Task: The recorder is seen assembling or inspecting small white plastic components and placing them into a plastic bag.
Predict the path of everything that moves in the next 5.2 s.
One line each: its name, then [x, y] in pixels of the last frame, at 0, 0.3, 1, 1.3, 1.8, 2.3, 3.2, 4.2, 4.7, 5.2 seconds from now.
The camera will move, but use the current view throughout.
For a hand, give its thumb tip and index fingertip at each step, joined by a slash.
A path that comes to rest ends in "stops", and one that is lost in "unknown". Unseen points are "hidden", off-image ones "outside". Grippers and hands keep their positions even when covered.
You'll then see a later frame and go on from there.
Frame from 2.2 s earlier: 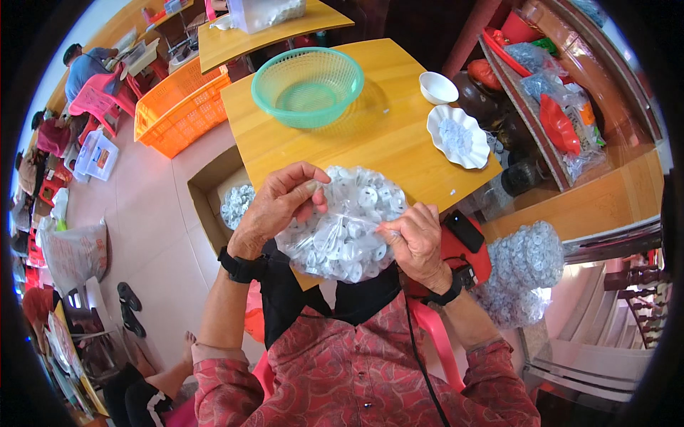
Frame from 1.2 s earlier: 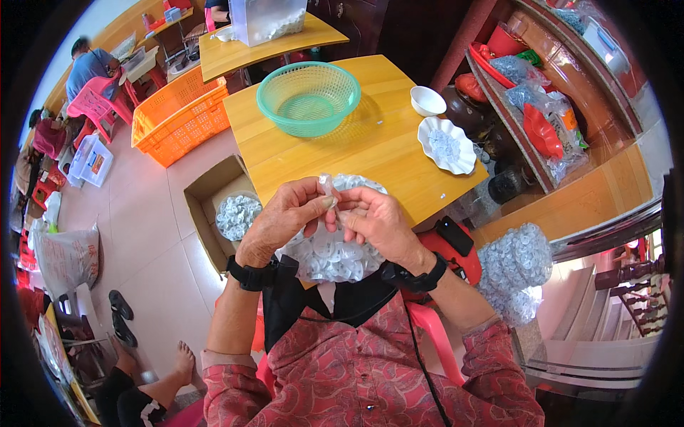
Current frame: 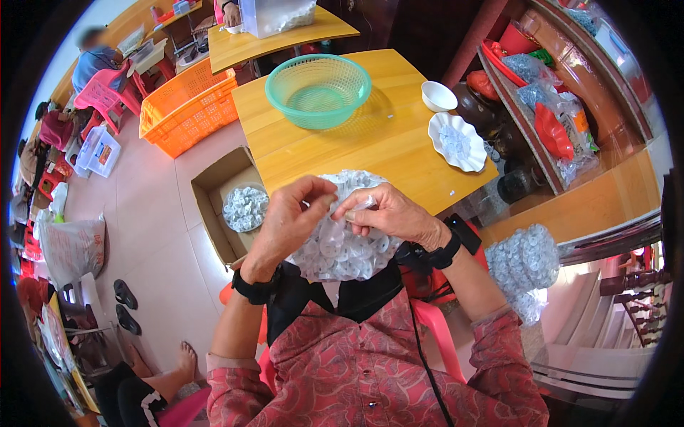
clear plastic bag of white components: [344, 235] [341, 235] [340, 226] [341, 227] [343, 225] [349, 222] [339, 222] [358, 236] [445, 267] [530, 316]
left hand: [328, 198]/[333, 189] [332, 215]/[339, 202] [337, 209]/[350, 200] [338, 211]/[347, 204] [336, 213]/[338, 204] [337, 219]/[346, 209] [271, 219]/[274, 209] [278, 235]/[297, 233] [280, 223]/[284, 211] [292, 216]/[297, 211]
right hand: [349, 213]/[339, 220] [349, 226]/[341, 225] [355, 210]/[361, 210] [356, 210]/[360, 206] [363, 219]/[366, 215] [368, 230]/[373, 226] [363, 224]/[345, 208] [369, 228]/[365, 220] [438, 260]/[444, 253] [545, 322]/[547, 321]

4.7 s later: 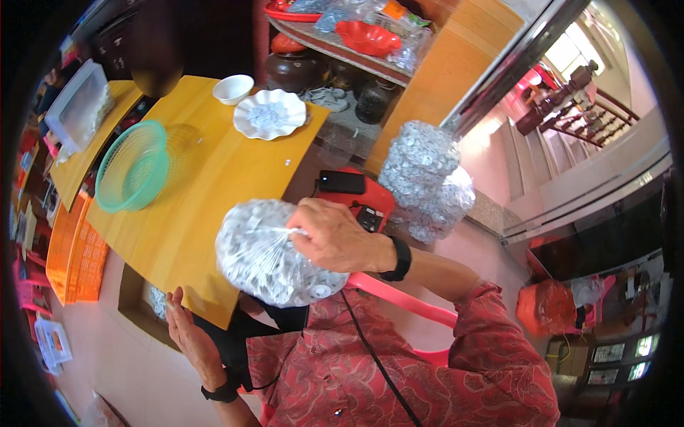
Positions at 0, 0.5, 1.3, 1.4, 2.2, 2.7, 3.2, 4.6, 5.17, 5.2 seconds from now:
clear plastic bag of white components: [276, 254] [447, 210] [470, 186] [461, 182] [455, 177] [464, 178] [464, 180] hidden hidden hidden
left hand: [170, 304]/[171, 290] [175, 291]/[181, 281] [170, 294]/[171, 287] [166, 299]/[166, 293] [166, 295]/[175, 292] [171, 296]/[172, 288] [176, 296]/[178, 288] [176, 321]/[192, 310] [167, 368]/[169, 355] [167, 368]/[169, 356]
right hand: [296, 239]/[295, 229] [472, 202]/[474, 199] [491, 176]/[490, 181] [482, 172]/[483, 177] [465, 174]/[466, 173] [465, 196]/[471, 195] [412, 217]/[412, 218] unknown

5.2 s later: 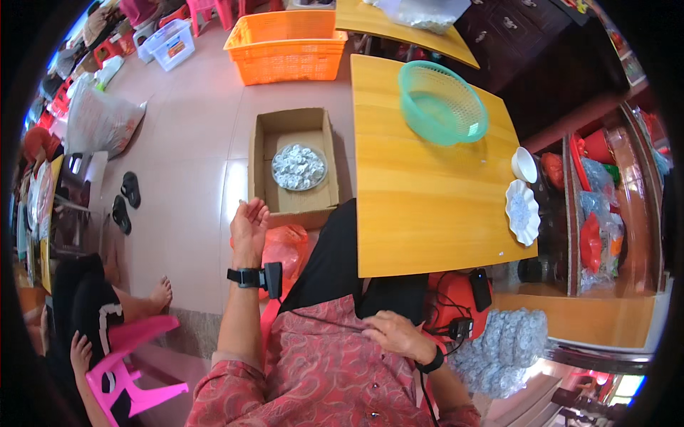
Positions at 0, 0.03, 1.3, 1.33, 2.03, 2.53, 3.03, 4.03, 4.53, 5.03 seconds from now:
red plastic bag: [280, 251] [280, 251] [280, 252] [262, 260] [271, 271] [274, 278] [254, 282] stops
open cardboard box: [293, 168] [293, 168] [293, 168] [293, 168] [293, 168] [293, 168] [288, 161] [292, 184] stops
left hand: [243, 200]/[259, 199] [242, 201]/[258, 199] [261, 245]/[237, 246] [262, 250]/[231, 247] [245, 278]/[243, 266] [258, 258]/[248, 251] [308, 227]/[296, 217] [294, 225]/[296, 222] [290, 220]/[288, 220] [289, 226]/[280, 215]
right hand: [368, 328]/[368, 321] [366, 333]/[366, 327] [356, 340]/[355, 325] [354, 341]/[354, 325] [349, 337]/[348, 324] [348, 330]/[346, 313] [349, 327]/[348, 311] [339, 307]/[348, 304] [337, 303]/[343, 303] [334, 303]/[341, 304]

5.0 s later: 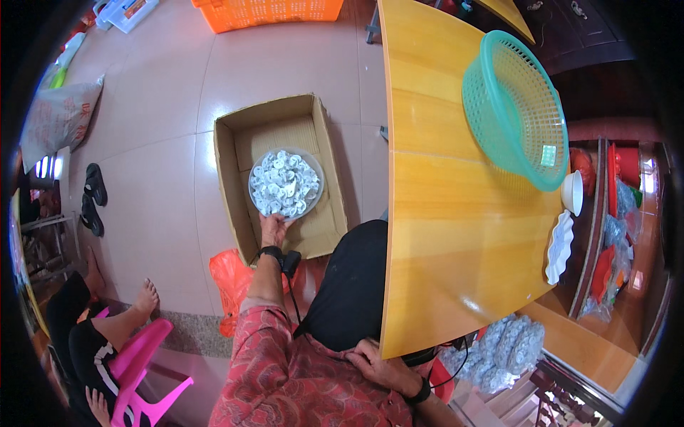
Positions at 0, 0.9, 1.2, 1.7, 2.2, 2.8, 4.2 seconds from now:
red plastic bag: [234, 282] [234, 282] [234, 282] [234, 282] [234, 282] [234, 282] [236, 296]
clear bowl of white components: [285, 184] [290, 201] [324, 275] outside [536, 327] [509, 284] [509, 284]
left hand: [280, 216]/[269, 200] [256, 222]/[248, 207] [215, 236]/[206, 198] [353, 340]/[378, 287] [466, 289]/[479, 264] [293, 293]/[306, 273] [262, 279]/[235, 277]
right hand: [349, 357]/[356, 353] [353, 360]/[362, 355] [355, 369]/[362, 358] [370, 380]/[378, 371] [379, 385]/[387, 376] [401, 391]/[405, 381] [438, 372]/[442, 365]

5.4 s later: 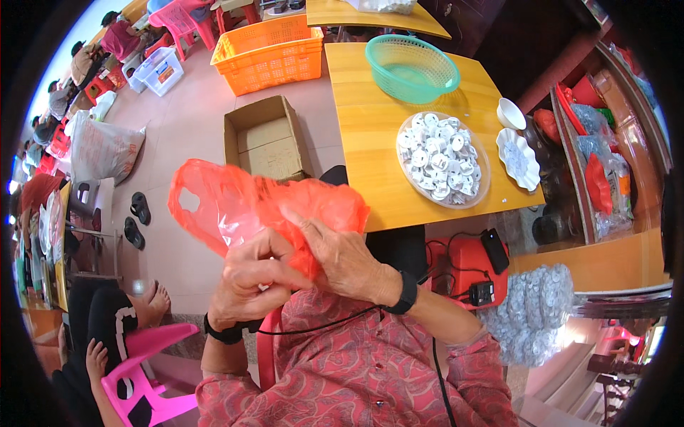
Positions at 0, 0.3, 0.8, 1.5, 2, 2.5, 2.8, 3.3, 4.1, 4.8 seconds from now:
red plastic bag: [273, 213] [282, 238] [307, 291] [506, 265] [509, 339] [488, 337] [476, 329] [479, 318] stops
left hand: [280, 281]/[296, 267] [262, 285]/[235, 205] [303, 318]/[298, 293] [351, 252]/[360, 208] [355, 217]/[365, 199] [325, 202]/[328, 190] [300, 189]/[301, 183] [277, 180]/[279, 184] [274, 91]/[278, 96] [275, 49]/[275, 51]
right hand: [310, 259]/[298, 207] [335, 250]/[333, 224] [311, 332]/[317, 238] [499, 311]/[519, 290] [517, 345]/[520, 343] [494, 334]/[497, 335] [461, 330]/[456, 330] [457, 296]/[450, 303] [396, 317]/[397, 311] [323, 242]/[337, 232]

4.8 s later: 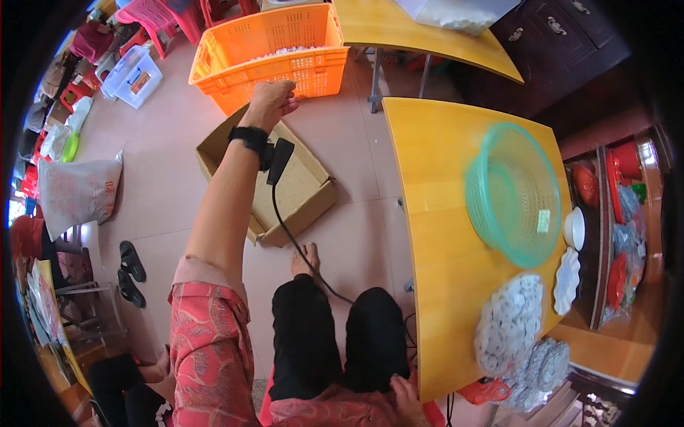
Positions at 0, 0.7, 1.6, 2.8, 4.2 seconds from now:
orange plastic crate: [271, 58] [280, 55] [297, 90] [278, 130] [285, 139]
left hand: [293, 83]/[293, 86] [306, 76]/[305, 56] [292, 121]/[301, 119] [297, 195]/[312, 182] [297, 227]/[307, 216]
right hand: [383, 397]/[393, 380] [313, 252]/[313, 257] [348, 354]/[341, 340] outside [429, 350]/[441, 346]

